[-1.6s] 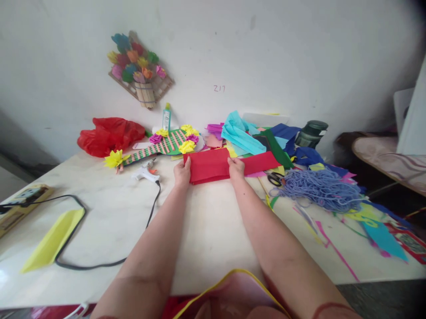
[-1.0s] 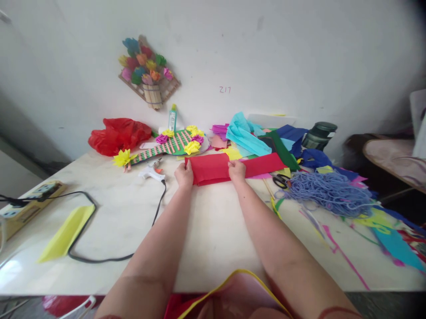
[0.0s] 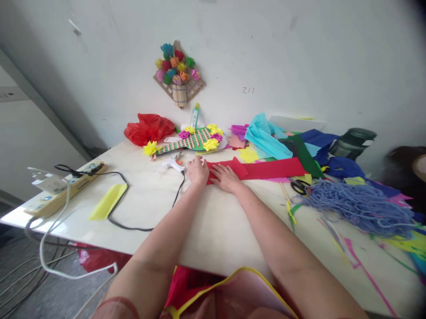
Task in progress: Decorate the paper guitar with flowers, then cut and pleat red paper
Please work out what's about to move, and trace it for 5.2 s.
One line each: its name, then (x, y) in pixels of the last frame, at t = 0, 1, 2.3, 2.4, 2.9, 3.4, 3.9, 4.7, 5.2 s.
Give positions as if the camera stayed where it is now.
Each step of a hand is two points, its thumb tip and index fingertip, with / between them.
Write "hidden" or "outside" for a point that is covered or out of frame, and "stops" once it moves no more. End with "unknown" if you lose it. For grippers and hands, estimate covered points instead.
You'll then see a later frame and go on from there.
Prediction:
white hot glue gun: (174, 165) (164, 165) stops
left hand: (203, 162)/(201, 158) (184, 166)/(187, 162) (223, 173)/(223, 166) stops
right hand: (210, 178)/(210, 169) (208, 179)/(210, 168) (225, 169)/(232, 164) (224, 169)/(228, 161) (220, 166)/(223, 162) (218, 162)/(220, 158) (211, 155)/(211, 155) (214, 156)/(214, 155) (210, 153)/(211, 151)

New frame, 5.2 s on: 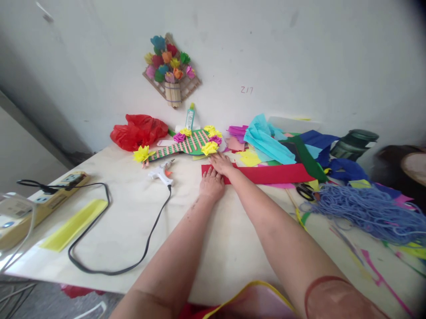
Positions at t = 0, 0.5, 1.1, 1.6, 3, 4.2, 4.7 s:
small yellow paper square: hidden hidden (200, 157) (203, 155) (223, 173) (218, 171) (218, 172)
left hand: (223, 178)/(222, 171) (223, 178)/(221, 170) (220, 177)/(220, 170) (220, 177)/(219, 171) (214, 170)/(206, 160) (195, 168)/(194, 161) (191, 169)/(190, 163)
right hand: (209, 158)/(210, 155) (212, 161)/(211, 159) (208, 155)/(208, 155) (212, 155)/(210, 155) (236, 169)/(231, 168) (227, 169)/(224, 166) (226, 171)/(222, 168)

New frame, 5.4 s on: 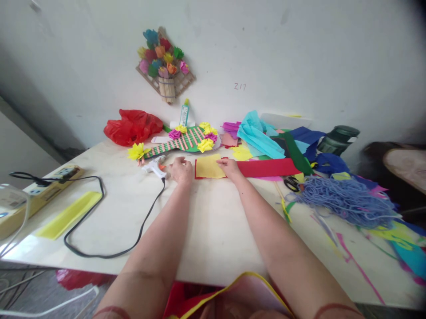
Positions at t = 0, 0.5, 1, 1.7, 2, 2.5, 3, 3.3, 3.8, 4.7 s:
small yellow paper square: (210, 167) (212, 164) (215, 163) (215, 162) (215, 162) (216, 162) (219, 162) (221, 162) stops
left hand: (186, 163)/(184, 159) (189, 168)/(188, 161) (202, 170)/(194, 170) (202, 164)/(197, 156) (201, 165)/(195, 163) (199, 162)/(190, 152) (204, 166)/(202, 158) (202, 173)/(205, 158) (198, 174)/(204, 159) (199, 175)/(205, 159)
right hand: (218, 165)/(215, 162) (222, 162)/(218, 159) (225, 161)/(221, 158) (224, 161)/(221, 158) (224, 161)/(221, 159) (225, 162)/(221, 159) (230, 163)/(225, 159) (231, 163)/(227, 159) (233, 163)/(229, 159) (234, 160)/(233, 156)

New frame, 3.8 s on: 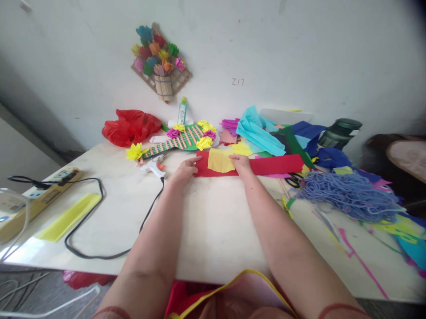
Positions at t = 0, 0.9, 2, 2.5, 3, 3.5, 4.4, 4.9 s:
small yellow paper square: (222, 159) (224, 159) (224, 155) (209, 164) stops
left hand: (197, 172)/(203, 158) (199, 174)/(204, 157) (200, 160)/(204, 158) (198, 155)/(204, 159) (205, 165)/(206, 160) (200, 167)/(196, 153) (199, 166)/(199, 155) (205, 167)/(203, 157)
right hand: (232, 160)/(228, 156) (234, 157)/(232, 153) (230, 152)/(229, 147) (218, 163)/(215, 158) (220, 164)/(215, 160) stops

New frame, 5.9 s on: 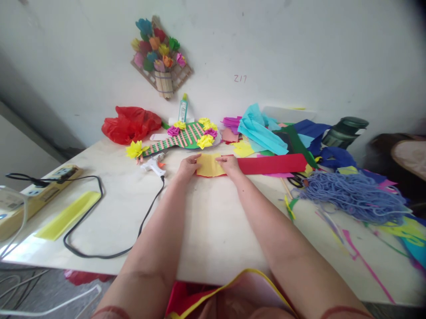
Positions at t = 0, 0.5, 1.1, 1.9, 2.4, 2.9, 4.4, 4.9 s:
left hand: (203, 166)/(202, 155) (201, 166)/(195, 151) (203, 166)/(199, 152) (203, 168)/(203, 160) (203, 167)/(202, 160) (203, 167)/(200, 159) (201, 164)/(197, 163) (201, 164)/(198, 164)
right hand: (219, 162)/(214, 159) (219, 161)/(215, 159) (220, 162)/(216, 159) (219, 162)/(217, 164) (212, 164)/(208, 161) (204, 170)/(204, 162) stops

